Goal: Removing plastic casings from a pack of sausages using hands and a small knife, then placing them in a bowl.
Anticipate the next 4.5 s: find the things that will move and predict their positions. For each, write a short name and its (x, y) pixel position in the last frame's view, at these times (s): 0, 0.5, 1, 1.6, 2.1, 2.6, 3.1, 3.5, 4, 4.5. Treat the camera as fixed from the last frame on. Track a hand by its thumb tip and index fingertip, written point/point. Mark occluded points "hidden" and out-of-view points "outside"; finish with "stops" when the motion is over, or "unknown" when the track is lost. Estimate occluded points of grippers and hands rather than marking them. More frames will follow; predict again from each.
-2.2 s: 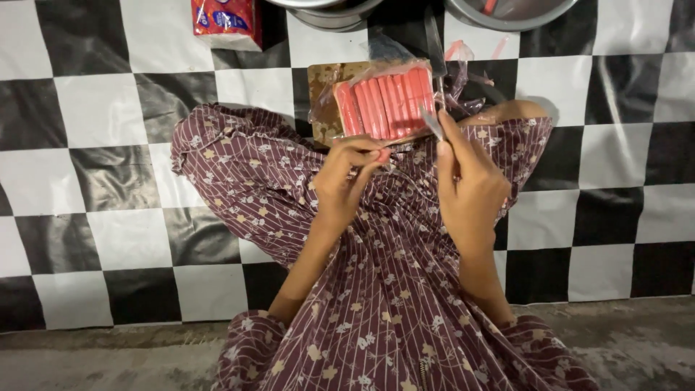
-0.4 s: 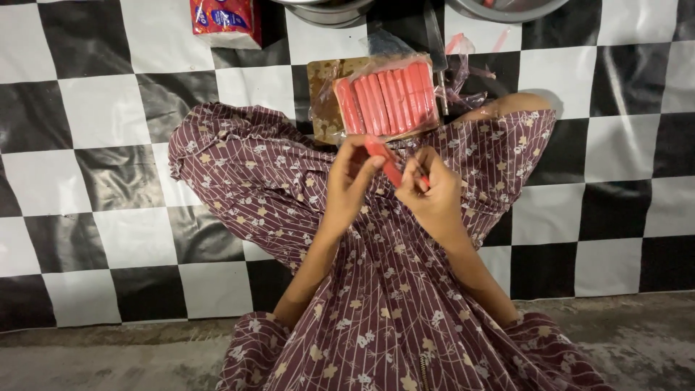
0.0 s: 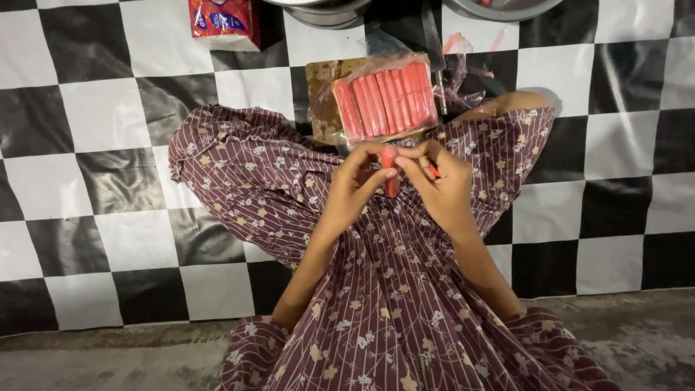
small knife with red handle: (428, 163) (404, 170) (409, 157) (393, 175) (399, 206) (527, 100) (517, 117) (492, 142) (460, 138) (446, 144)
pink sausage: (390, 171) (389, 176) (400, 179) (388, 176) (341, 166) (333, 162) (410, 110) outside hidden hidden
clear plastic casing: hidden hidden hidden hidden (366, 197) (505, 60) hidden hidden hidden hidden
left hand: (393, 168)/(392, 150) (394, 172)/(399, 152) (401, 175)/(409, 185) (383, 139)/(408, 163) (313, 129)/(325, 135) (308, 131)/(324, 136) (384, 67)/(402, 74) (401, 16)/(417, 17) (362, 104)/(352, 81) (354, 103)/(339, 83)
right hand: (399, 160)/(401, 154) (406, 163)/(403, 161) (407, 154)/(410, 149) (392, 178)/(393, 172) (379, 214)/(381, 221) (517, 81)/(515, 88) (505, 114)/(508, 118) (482, 142)/(487, 128) (453, 138)/(451, 125) (438, 150)/(438, 139)

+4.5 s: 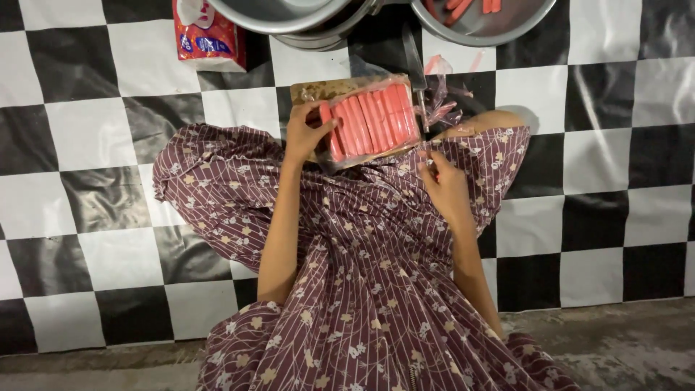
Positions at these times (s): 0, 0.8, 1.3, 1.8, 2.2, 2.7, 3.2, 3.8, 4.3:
small knife with red handle: (428, 161) (417, 167) (417, 167) (407, 161) (415, 164) (439, 166) (415, 201) stops
pink sausage: (330, 130) (337, 139) (341, 137) (354, 123) (367, 97) (390, 120) (382, 162) (381, 167) (381, 168)
left hand: (339, 121)/(325, 102) (328, 107)/(328, 108) (350, 124)/(335, 113) (353, 134)/(342, 125) (368, 100)/(356, 85) (401, 120)/(401, 106) (391, 155)/(393, 143) (390, 160)/(391, 148) (392, 162)/(389, 152)
right hand: (420, 167)/(420, 156) (408, 169)/(410, 157) (407, 171)/(410, 157) (413, 165)/(406, 148) (414, 170)/(414, 146) (442, 175)/(440, 142) (425, 207)/(409, 180) stops

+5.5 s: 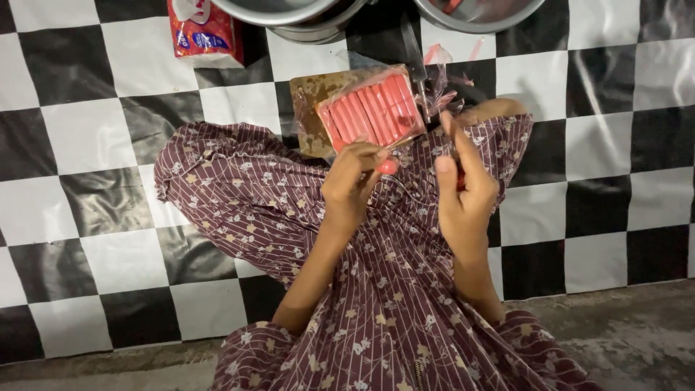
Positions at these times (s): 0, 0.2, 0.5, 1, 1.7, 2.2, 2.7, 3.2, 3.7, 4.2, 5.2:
small knife with red handle: (456, 157) (436, 177) (430, 177) (427, 172) (487, 141) (446, 149) (418, 153) (413, 171) (484, 140) (481, 134) (451, 147)
pink sausage: (387, 166) (389, 174) (388, 186) (380, 177) (328, 159) (372, 178) (382, 171) (370, 179) (304, 151) (353, 161) hidden
clear plastic casing: hidden hidden hidden hidden hidden hidden hidden (385, 167) (427, 135) (474, 103) (461, 80)
left hand: (389, 160)/(387, 153) (392, 165)/(391, 160) (390, 172)/(391, 172) (397, 176)/(387, 162) (310, 138)/(307, 120) (380, 170)/(374, 152) (390, 177)/(388, 160) (367, 156)/(373, 152) (269, 146)/(278, 138) (324, 159)/(334, 157) (326, 120)/(316, 106)
right hand: (447, 154)/(443, 118) (400, 180)/(406, 157) (398, 185)/(399, 180) (403, 173)/(399, 178) (466, 125)/(468, 129) (417, 142)/(424, 136) (396, 159)/(397, 164) (392, 163)/(395, 169) (472, 123)/(467, 137) (470, 130)/(485, 112) (441, 149)/(443, 132)

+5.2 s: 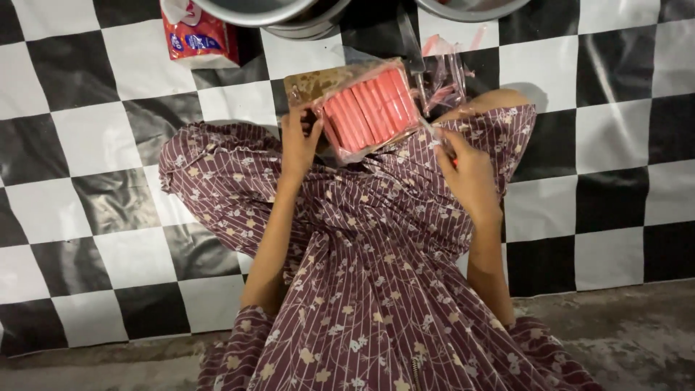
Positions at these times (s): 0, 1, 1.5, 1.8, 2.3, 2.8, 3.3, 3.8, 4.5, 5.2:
small knife with red handle: (445, 146) (450, 148) (450, 146) (447, 147) (413, 167) (408, 176) (403, 176) (405, 170) (405, 170) (400, 158)
pink sausage: hidden (389, 96) (372, 110) (369, 117) (369, 136) (363, 141) stops
left hand: (322, 120)/(311, 105) (407, 98)/(385, 72) (393, 104)/(379, 97) (390, 114)/(376, 106) (388, 131)/(386, 121) (380, 134)/(362, 136) (376, 130)/(358, 137) (376, 133)/(361, 141) (376, 140)/(359, 138) (372, 140)/(360, 136)
right hand: (435, 148)/(437, 130) (446, 154)/(445, 138) (446, 152)/(447, 135) (441, 149)/(440, 127) (407, 167)/(400, 137) (397, 175)/(386, 148) (400, 172)/(387, 145) (398, 165)/(386, 136) (396, 165)/(384, 137) (398, 152)/(387, 127)

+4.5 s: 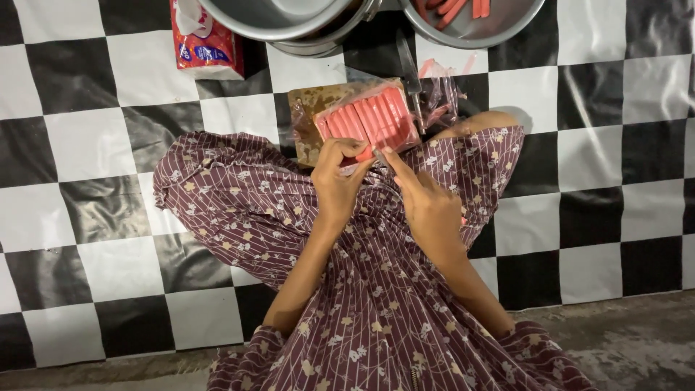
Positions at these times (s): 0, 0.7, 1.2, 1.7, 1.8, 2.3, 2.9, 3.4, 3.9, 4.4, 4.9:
small knife with red handle: (405, 182) (400, 171) (424, 146) (411, 164) (410, 165) (412, 169) (401, 182) (400, 173) (402, 175) (400, 179) (415, 188)
pink sausage: (362, 154) (362, 151) (368, 167) (367, 174) (368, 177) (384, 183) (378, 175) (371, 171) (369, 168) (379, 177) (394, 180)
clear plastic casing: hidden hidden hidden hidden hidden hidden hidden hidden hidden (359, 182) (384, 183)
left hand: (377, 153)/(360, 151) (373, 154)/(361, 149) (379, 177)/(373, 162) (377, 179)/(370, 168) (378, 178)/(373, 169) (386, 190)/(384, 175) (365, 165)/(368, 167) (353, 159)/(359, 164) (373, 175)/(371, 177) (354, 165)/(361, 181) (382, 181)/(387, 197)
right hand: (397, 177)/(386, 150) (398, 165)/(388, 141) (416, 152)/(406, 141) (381, 177)/(383, 171) (383, 178)/(384, 176) (387, 182)/(389, 184) (381, 187)/(389, 191) (375, 176)/(380, 146) (392, 170)/(397, 163) (381, 187)/(388, 177) (388, 189)/(393, 176)

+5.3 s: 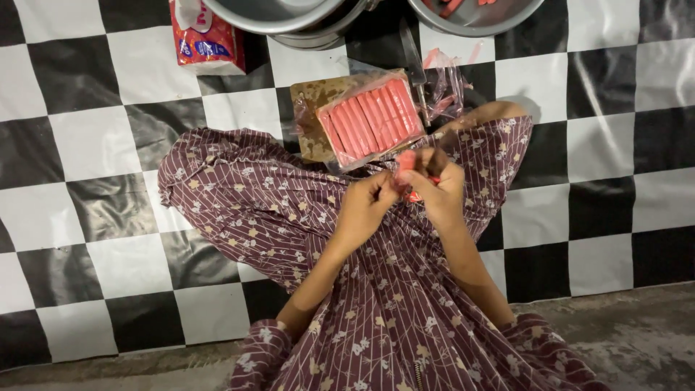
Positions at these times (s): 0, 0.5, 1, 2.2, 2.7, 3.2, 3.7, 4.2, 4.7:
small knife with red handle: (431, 174) (497, 99) (474, 60) (416, 85) (439, 152) (458, 210) (453, 211) stops
pink sausage: (406, 168) (464, 93) (450, 2) hidden hidden hidden hidden hidden hidden
pink sausage: hidden hidden hidden (367, 144) (388, 148) (380, 186) stops
clear plastic casing: (396, 184) (400, 156) (353, 171) hidden hidden hidden hidden hidden hidden
left hand: (392, 189)/(390, 201) (381, 179)/(382, 184) (346, 171)/(356, 170) (376, 135)/(365, 144) (396, 152)/(401, 134) (391, 181)/(387, 164) (385, 184)/(378, 168) (382, 179)/(380, 166) (380, 177)/(382, 165)
right hand: (398, 170)/(402, 156) (490, 75)/(477, 69) (441, 42)/(450, 25) (402, 96)/(405, 88) (423, 161)/(413, 121) (437, 223)/(424, 178) (433, 220)/(424, 180) (426, 208)/(427, 177) (427, 206)/(426, 176)

